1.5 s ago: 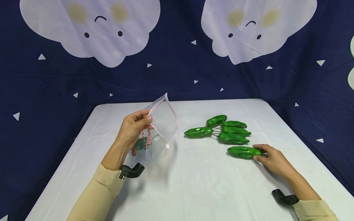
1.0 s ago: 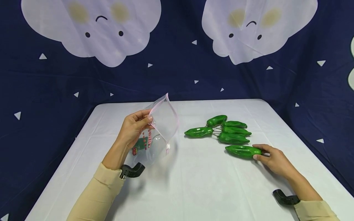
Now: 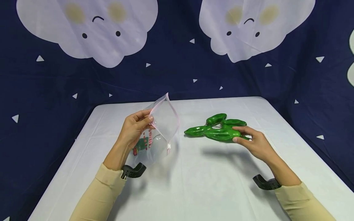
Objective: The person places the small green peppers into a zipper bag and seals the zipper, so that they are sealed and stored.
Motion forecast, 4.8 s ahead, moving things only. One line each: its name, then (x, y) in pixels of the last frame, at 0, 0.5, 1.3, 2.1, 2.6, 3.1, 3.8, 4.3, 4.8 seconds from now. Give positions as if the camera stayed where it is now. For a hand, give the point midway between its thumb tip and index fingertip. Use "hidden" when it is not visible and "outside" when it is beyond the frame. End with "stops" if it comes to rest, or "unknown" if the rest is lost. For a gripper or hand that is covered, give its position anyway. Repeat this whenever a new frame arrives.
green pepper: (223, 135) (211, 127) (194, 122) (181, 120) (176, 120) (171, 122) (166, 124) (162, 126) (148, 141)
right hand: (234, 133) (224, 126) (206, 120) (190, 116) (183, 116) (178, 118) (170, 121) (165, 121) (166, 121)

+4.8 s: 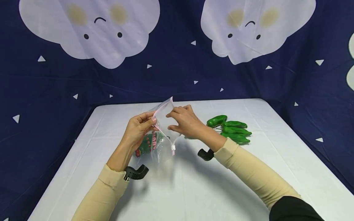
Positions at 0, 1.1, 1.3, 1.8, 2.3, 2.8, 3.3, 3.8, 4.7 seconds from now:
right hand: (168, 122) (194, 122) (200, 123) (218, 129) (232, 134) (240, 136) (242, 136) (241, 138) (241, 139)

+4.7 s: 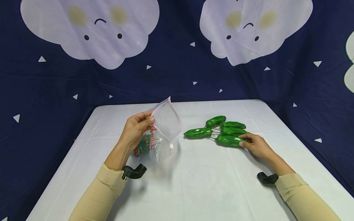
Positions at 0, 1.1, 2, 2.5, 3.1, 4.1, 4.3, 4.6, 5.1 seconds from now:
green pepper: (231, 141) (226, 132) (201, 125) (192, 124) (186, 122) (174, 122) (170, 123) (167, 124) (163, 127)
right hand: (240, 140) (236, 131) (212, 124) (200, 121) (193, 119) (176, 119) (173, 120) (170, 121) (167, 123)

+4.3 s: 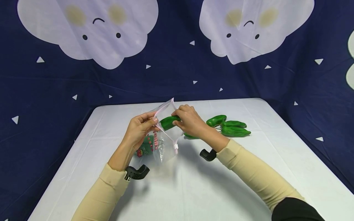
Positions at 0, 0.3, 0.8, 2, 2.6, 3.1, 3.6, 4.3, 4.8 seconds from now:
green pepper: (170, 123) (167, 124) (163, 127) (152, 141) stops
right hand: (173, 120) (170, 121) (167, 123) (182, 121) (195, 122) (204, 125) (205, 128) (205, 130) (205, 132)

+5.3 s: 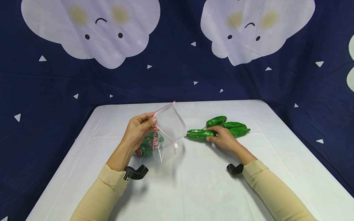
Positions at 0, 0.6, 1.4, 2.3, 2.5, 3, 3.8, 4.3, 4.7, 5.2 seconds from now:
green pepper: (201, 135) (204, 127) (204, 124) (189, 126) (185, 126) (178, 128) (169, 130) (164, 130) (163, 131) (157, 138)
right hand: (208, 134) (212, 127) (213, 124) (198, 125) (194, 125) (185, 126) (173, 128) (168, 129) stops

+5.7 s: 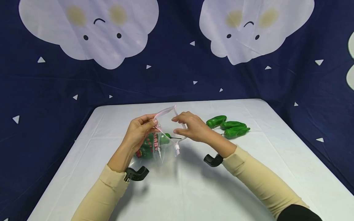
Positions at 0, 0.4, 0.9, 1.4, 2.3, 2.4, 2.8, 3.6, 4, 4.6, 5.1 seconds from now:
green pepper: (236, 132) (236, 132) (236, 132) (236, 132) (236, 132) (236, 132) (236, 132) (238, 134) (236, 135) (232, 131) (225, 128)
right hand: (173, 126) (183, 126) (201, 127) (219, 128) (238, 128) (238, 128) (241, 131) (245, 134) (244, 134) (240, 132) (233, 128)

